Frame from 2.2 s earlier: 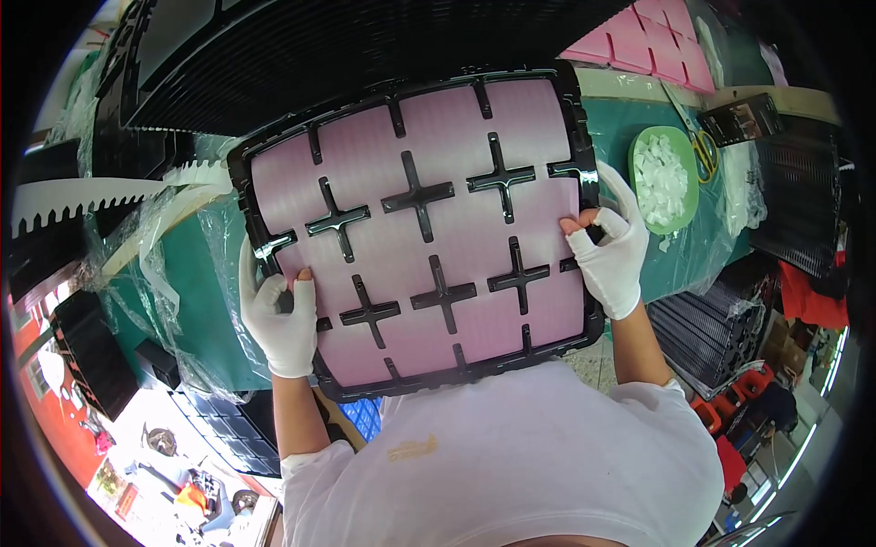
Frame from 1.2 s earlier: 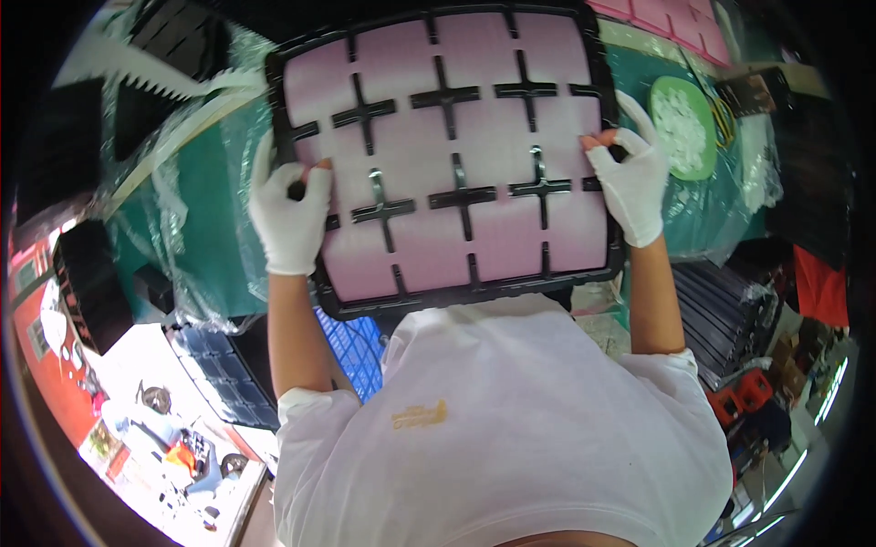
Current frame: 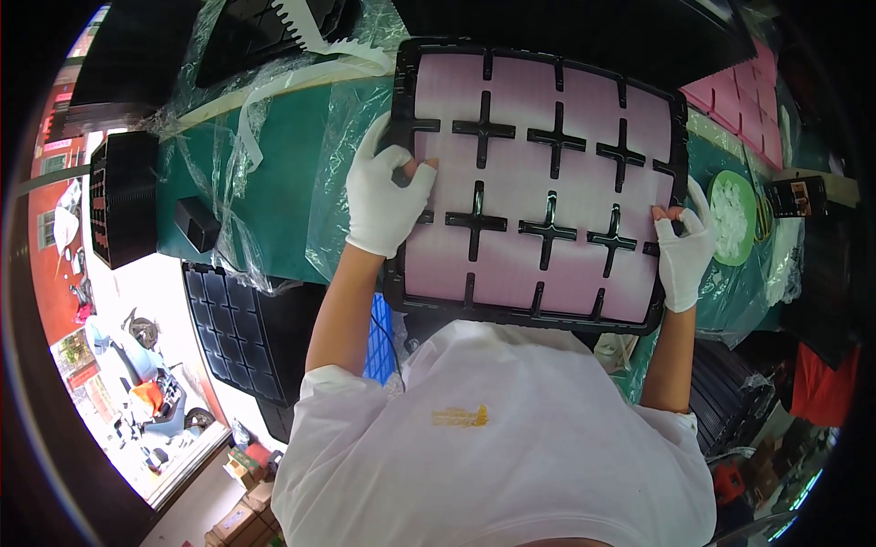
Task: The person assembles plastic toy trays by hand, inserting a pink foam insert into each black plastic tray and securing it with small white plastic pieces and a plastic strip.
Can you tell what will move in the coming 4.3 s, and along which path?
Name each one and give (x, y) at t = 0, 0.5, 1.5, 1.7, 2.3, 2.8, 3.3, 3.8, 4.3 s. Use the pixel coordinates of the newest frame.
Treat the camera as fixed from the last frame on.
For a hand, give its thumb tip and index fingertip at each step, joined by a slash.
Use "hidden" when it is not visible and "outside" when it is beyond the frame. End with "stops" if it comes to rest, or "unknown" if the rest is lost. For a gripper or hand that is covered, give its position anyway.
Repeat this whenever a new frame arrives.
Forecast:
left hand: (427, 167)/(406, 177) (424, 167)/(393, 165) (419, 169)/(387, 170) (416, 166)/(383, 171) (426, 156)/(453, 120) (446, 148)/(479, 110) (441, 147)/(471, 112) (436, 146)/(466, 98) (438, 144)/(462, 94)
right hand: (657, 215)/(669, 221) (658, 214)/(671, 223) (653, 216)/(665, 219) (651, 215)/(664, 218) (658, 204)/(660, 172) (643, 195)/(634, 151) (648, 191)/(637, 145) (650, 195)/(637, 147) (648, 202)/(649, 127)

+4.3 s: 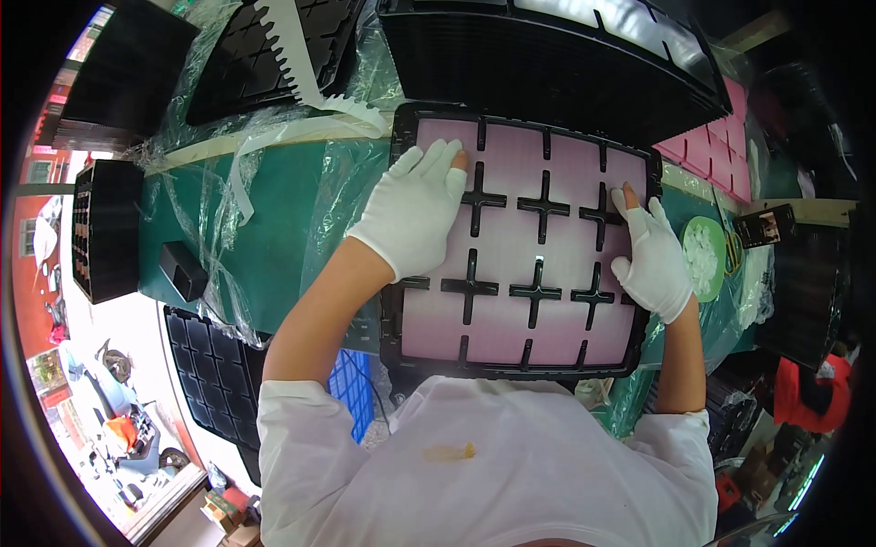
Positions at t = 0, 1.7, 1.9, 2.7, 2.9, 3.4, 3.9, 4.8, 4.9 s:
black plastic tray: (541, 250) (540, 253) (541, 255) (545, 266) (547, 268) (541, 282) (529, 283) (538, 302) (533, 306)
pink foam insert: (541, 250) (546, 256) (547, 258) (549, 270) (550, 272) (542, 284) (528, 286) (537, 312) (532, 316)
left hand: (431, 207)/(456, 157) (488, 231)/(497, 177) (487, 239)/(505, 187) (496, 296)/(523, 239) (500, 308)/(530, 252) (385, 282)/(330, 237) (364, 303)/(334, 256) (376, 338)/(376, 328) (381, 342)/(380, 334)
right hand: (626, 253)/(628, 184) (570, 273)/(595, 209) (565, 278)/(590, 215) (561, 302)/(577, 243) (557, 312)/(572, 254) (547, 396)/(594, 322) (468, 393)/(522, 328) (455, 376)/(444, 325) (457, 361)/(441, 320)

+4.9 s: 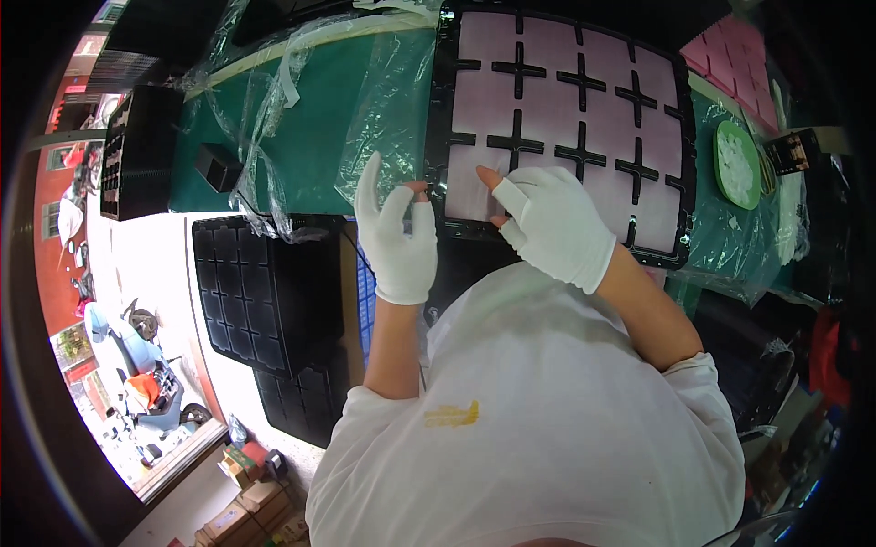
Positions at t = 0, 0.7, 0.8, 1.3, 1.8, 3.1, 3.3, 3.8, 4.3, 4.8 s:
black plastic tray: (579, 120) (540, 131) (536, 133) (539, 132) (530, 132) (575, 123) stops
pink foam insert: (579, 118) (542, 130) (538, 133) (541, 132) (533, 131) (572, 128) stops
left hand: (421, 200)/(420, 190) (538, 251)/(555, 208) (543, 252)/(556, 210) (546, 248)/(560, 212) (548, 244)/(563, 209) (428, 120)/(447, 102) (460, 106)/(479, 96) (477, 64)/(489, 54) (463, 54)/(477, 39) (384, 40)/(395, 20)
right hand: (501, 221)/(485, 163) (486, 181)/(472, 174) (471, 184)/(459, 177) (484, 180)/(474, 177) (483, 186)/(473, 160) (466, 299)/(485, 277) (496, 257)/(509, 243) (549, 129)/(564, 128) (542, 92)/(554, 95) (527, 157)/(519, 140)

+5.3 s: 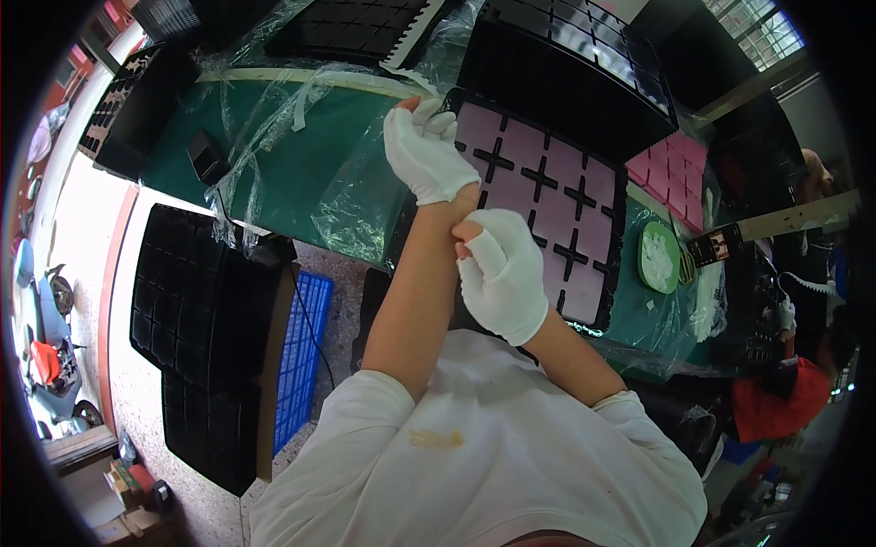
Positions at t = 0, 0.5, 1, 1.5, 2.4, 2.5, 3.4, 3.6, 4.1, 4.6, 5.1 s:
black plastic tray: (532, 212) (532, 212) (536, 206) (541, 202) (729, 180) (697, 151) (592, 32) (575, 35) (574, 39) (578, 44) (568, 29)
pink foam insert: (532, 212) (532, 212) (546, 207) (559, 203) hidden hidden hidden hidden hidden hidden hidden
left hand: (400, 110)/(410, 98) (421, 112)/(431, 102) (416, 203)/(397, 168) (399, 196)/(396, 174) unknown
right hand: (469, 242)/(464, 224) (463, 277)/(478, 243) (600, 294)/(622, 275) (618, 289)/(627, 274) (828, 324)/(843, 218) (849, 240)/(811, 159) (673, 58)/(672, 81) (643, 56)/(658, 74) (639, 60)/(659, 76) (644, 74)/(664, 78) (563, 38)/(578, 43)

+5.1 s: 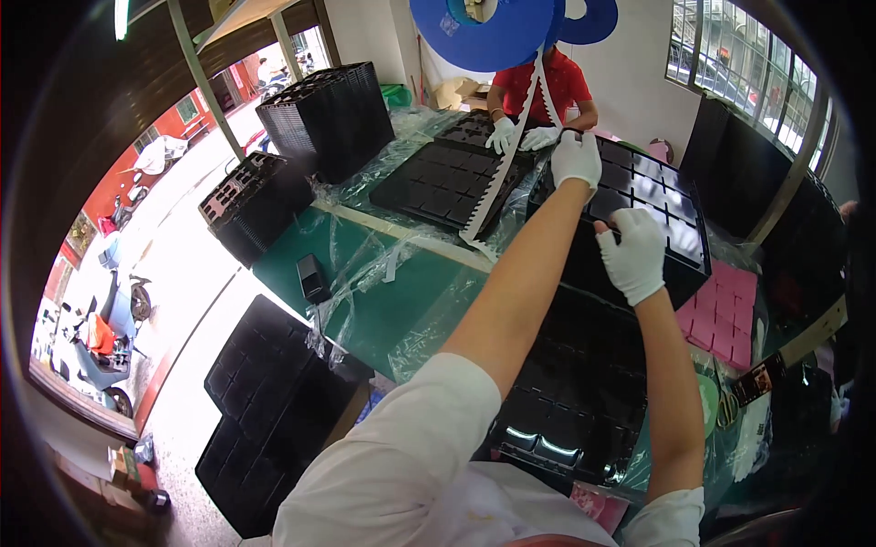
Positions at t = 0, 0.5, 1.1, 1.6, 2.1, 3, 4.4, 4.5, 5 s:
left hand: (588, 133)/(579, 141) (569, 138)/(566, 147) (601, 151)/(595, 145) (668, 234)/(685, 244) (634, 275)/(645, 278) (625, 333)/(614, 326) (577, 391)/(571, 395) (581, 425)/(577, 429) (579, 443)/(584, 439)
right hand: (601, 221)/(615, 222) (570, 202)/(580, 193) (561, 249)/(561, 259) (667, 355)/(667, 362) (677, 318)/(670, 319) (626, 372)/(637, 376) (617, 370)/(617, 366) (634, 371)/(631, 367) (658, 394)/(646, 389)

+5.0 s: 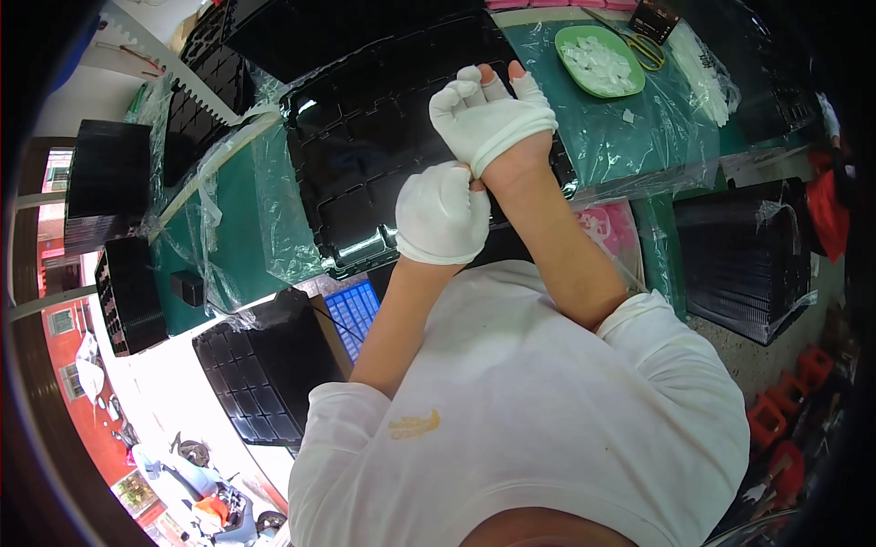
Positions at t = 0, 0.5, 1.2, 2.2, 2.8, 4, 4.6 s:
left hand: (474, 187)/(470, 178) (477, 174)/(473, 162) (468, 170)/(459, 159) (254, 206)/(263, 205) (279, 225)/(289, 228) (283, 216)/(283, 223) (267, 110)/(263, 138)
right hand: (517, 66)/(492, 71) (476, 76)/(461, 90) (436, 175)/(438, 164) (723, 311)/(750, 311) (546, 506)/(594, 412) (617, 140)/(617, 151) (589, 102)/(583, 104)

